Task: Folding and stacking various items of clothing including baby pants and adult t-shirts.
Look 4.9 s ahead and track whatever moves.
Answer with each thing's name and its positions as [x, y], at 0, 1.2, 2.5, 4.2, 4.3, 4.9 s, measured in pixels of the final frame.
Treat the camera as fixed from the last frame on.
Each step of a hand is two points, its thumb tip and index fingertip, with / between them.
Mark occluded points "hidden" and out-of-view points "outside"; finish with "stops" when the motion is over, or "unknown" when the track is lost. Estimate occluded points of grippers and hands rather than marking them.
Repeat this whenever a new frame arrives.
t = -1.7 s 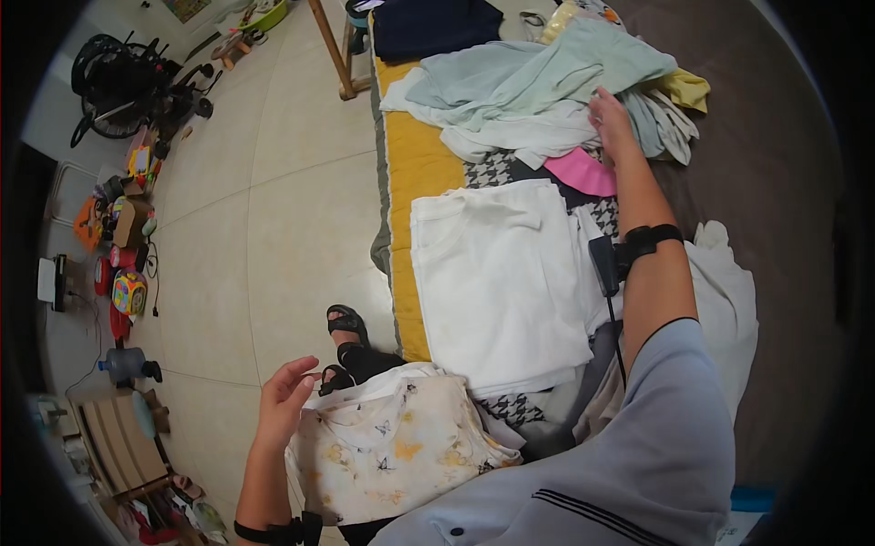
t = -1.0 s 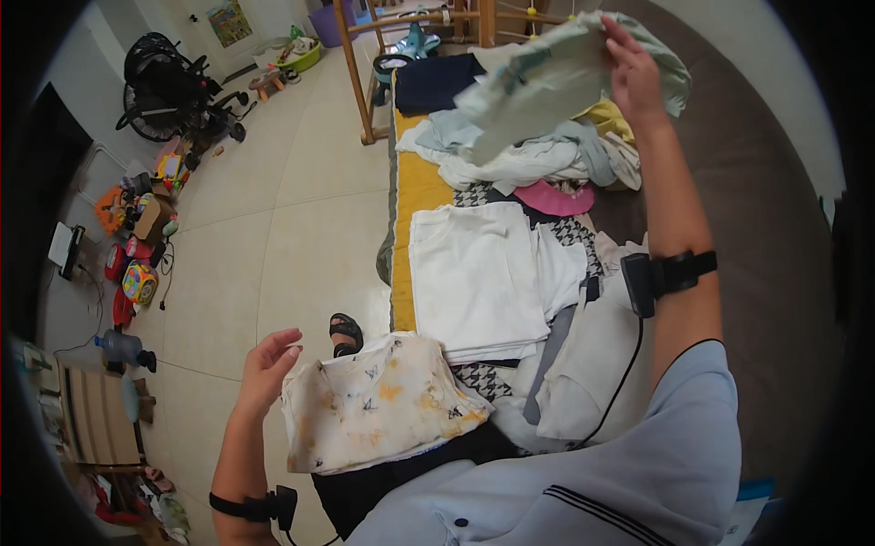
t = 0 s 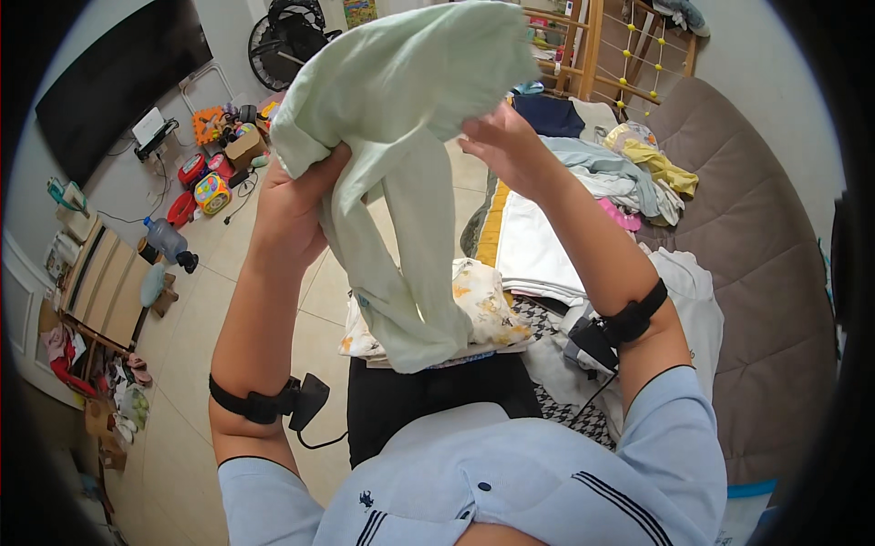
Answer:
light green baby pants: [403, 123] [523, 101] [456, 141] [459, 130] [461, 130] [508, 126]
left hand: [335, 148]/[341, 119] [362, 144]/[336, 87] [335, 113]/[338, 102] [360, 23]/[363, 16] [362, 24]/[365, 18] [453, 120]/[438, 88]
right hand: [462, 121]/[457, 85] outside [488, 75]/[482, 65] [445, 2]/[446, 11] [450, 8]/[448, 17] outside/[458, 15]

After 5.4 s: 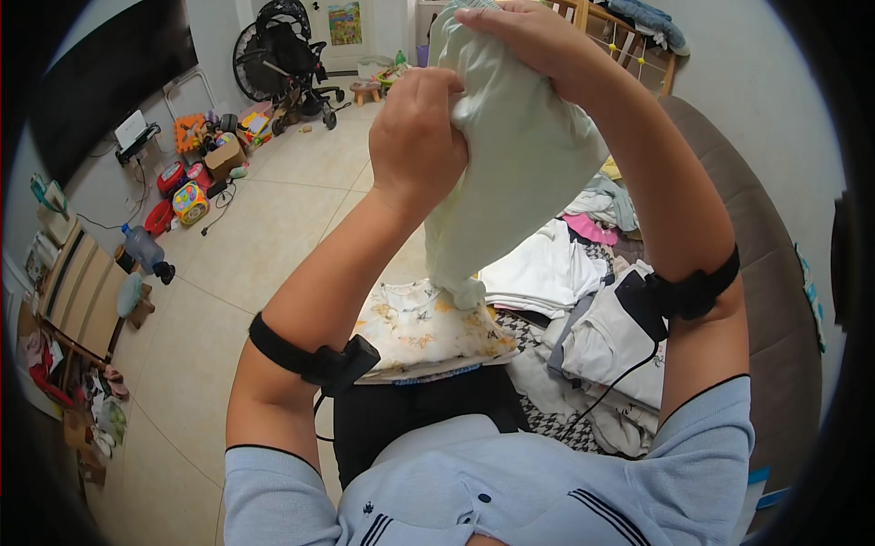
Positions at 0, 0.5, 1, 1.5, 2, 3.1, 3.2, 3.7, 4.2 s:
light green baby pants: [509, 157] [533, 147] [534, 124] [522, 155] [545, 177] [502, 184] [458, 279] [443, 341] [436, 353]
left hand: [438, 116]/[452, 83] [502, 163]/[512, 143] [493, 238]/[504, 229] [481, 138]/[484, 132] [474, 269]/[480, 249] [167, 205]/[186, 195] [204, 214]/[217, 212] [282, 297]/[288, 299] [282, 324]/[280, 326]
right hand: [466, 17]/[471, 41] [481, 8]/[475, 24] [538, 8]/[526, 4] [554, 37]/[532, 27] outside [553, 40]/[540, 55] [532, 167]/[521, 171] [511, 294]/[510, 300] [516, 287]/[516, 285]

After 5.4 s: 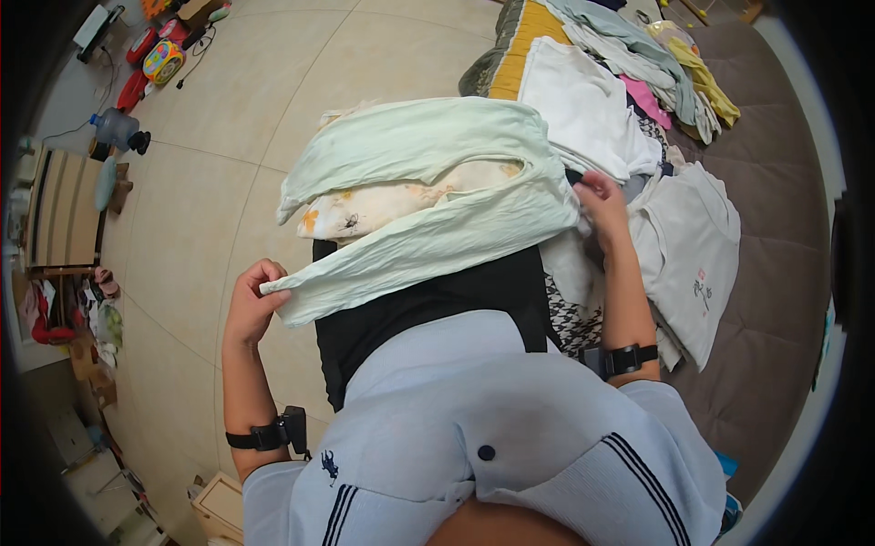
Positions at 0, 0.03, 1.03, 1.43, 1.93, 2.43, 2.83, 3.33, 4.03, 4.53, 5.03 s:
light green baby pants: [437, 218] [438, 219] [423, 216] [418, 217] [417, 217] [424, 212] [428, 210] [432, 210] [435, 208] [440, 209] [475, 204]
left hand: [293, 294]/[274, 285] [293, 293]/[274, 285] [296, 303]/[283, 295] [293, 274]/[300, 281] [302, 276]/[303, 274] [320, 270]/[311, 269] [317, 275]/[309, 269] [306, 269]/[307, 271] [309, 274]/[309, 274] [375, 164]/[378, 164] [531, 167]/[540, 164]
right hand: [576, 185]/[582, 173] [581, 178]/[589, 165] [439, 204]/[430, 185] [441, 203]/[432, 186] [446, 213]/[432, 187] [468, 209]/[460, 182] [523, 184]/[540, 147] [554, 165]/[536, 166] [560, 171]/[546, 150] [559, 159]/[541, 155] [558, 163]/[541, 159]

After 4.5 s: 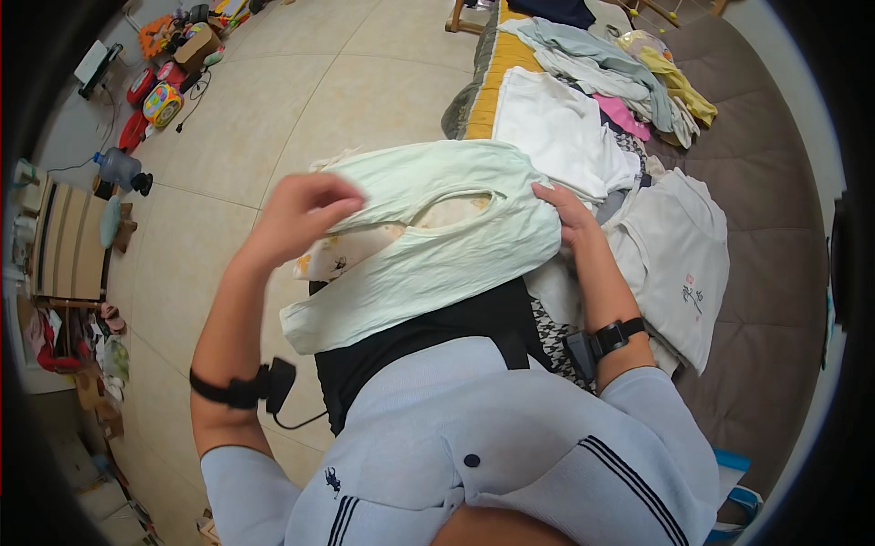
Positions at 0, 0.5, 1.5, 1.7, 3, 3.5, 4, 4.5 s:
light green baby pants: [424, 243] [454, 236] [444, 246] [452, 242] [478, 234] [490, 227] [495, 228] [477, 205]
left hand: [355, 206]/[358, 205] [504, 196]/[512, 192] [489, 205]/[492, 198] [497, 198]/[495, 180] [502, 185]/[493, 178] [501, 189]/[498, 164] [491, 178]/[480, 170] [468, 142]/[456, 148]
right hand: [533, 185]/[518, 182] [532, 189]/[516, 186] [535, 189]/[518, 187] [545, 186]/[528, 172] [550, 187]/[549, 166] [560, 174]/[564, 164] [564, 176]/[573, 157] [539, 126]/[555, 108]

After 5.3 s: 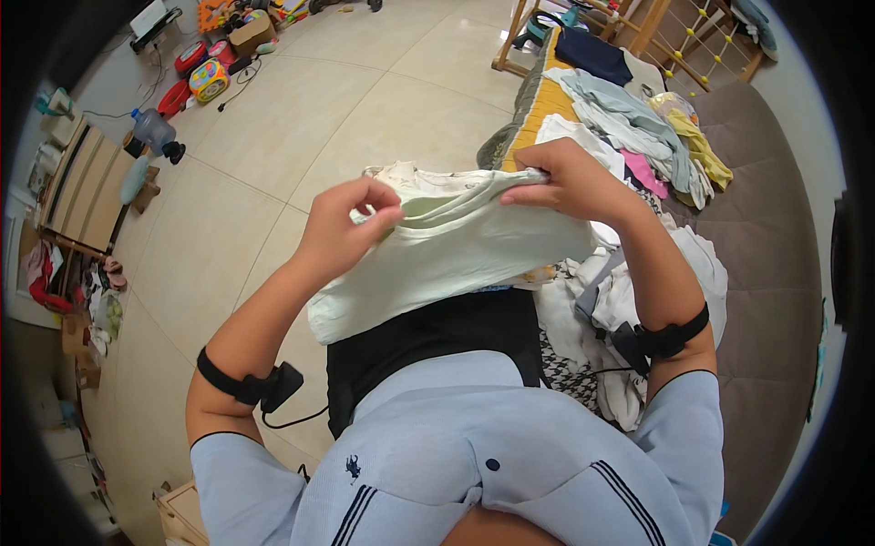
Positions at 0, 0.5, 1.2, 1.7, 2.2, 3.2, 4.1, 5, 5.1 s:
light green baby pants: [451, 248] [448, 248] [446, 246] [444, 238] [420, 203] [451, 216] [429, 225] [415, 227] [416, 227]
left hand: [394, 210]/[389, 202] [410, 242]/[396, 218] [390, 221]/[390, 213] [363, 233]/[376, 214] [294, 161]/[280, 167] [357, 174]/[344, 183] [308, 199]/[315, 211] [292, 235]/[315, 229] [290, 232]/[315, 225]
right hand: [506, 201]/[542, 181] [506, 202]/[538, 179] [507, 207]/[536, 185] [487, 194]/[518, 168] [511, 127]/[533, 118] [570, 228]/[562, 207] [553, 238]/[553, 233] [455, 226]/[448, 200] [455, 227]/[449, 200]

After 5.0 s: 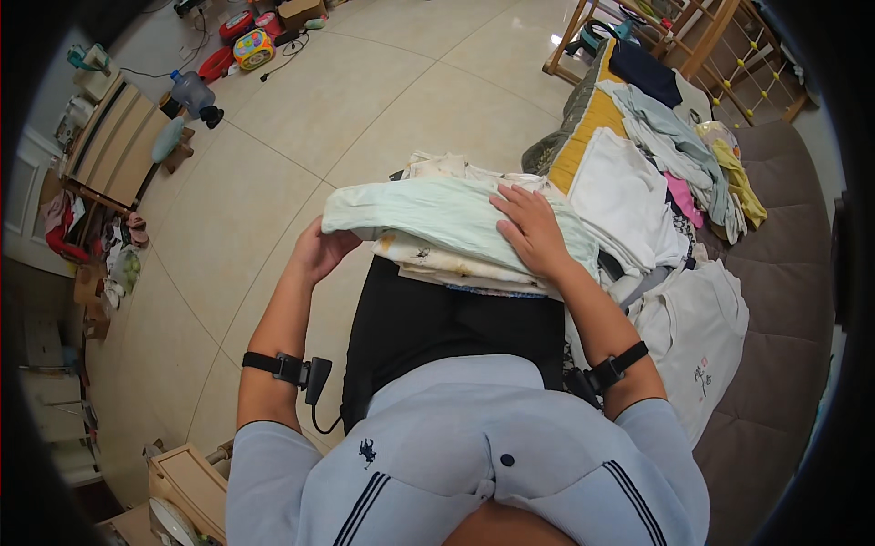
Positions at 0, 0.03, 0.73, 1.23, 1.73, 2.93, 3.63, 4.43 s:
light green baby pants: [458, 221] [459, 221] [476, 205] [467, 214] [451, 218] [460, 224] stops
left hand: [330, 213]/[355, 210] [329, 210]/[355, 206] [326, 152]/[348, 160] [342, 193]/[348, 190] [342, 205]/[348, 201] [338, 205]/[338, 221] [354, 219]/[346, 223] [337, 179]/[346, 184]
right hand: [499, 226]/[496, 199] [500, 228]/[496, 199] [387, 202]/[391, 163] [459, 133]/[437, 135] [457, 227]/[449, 188] unknown

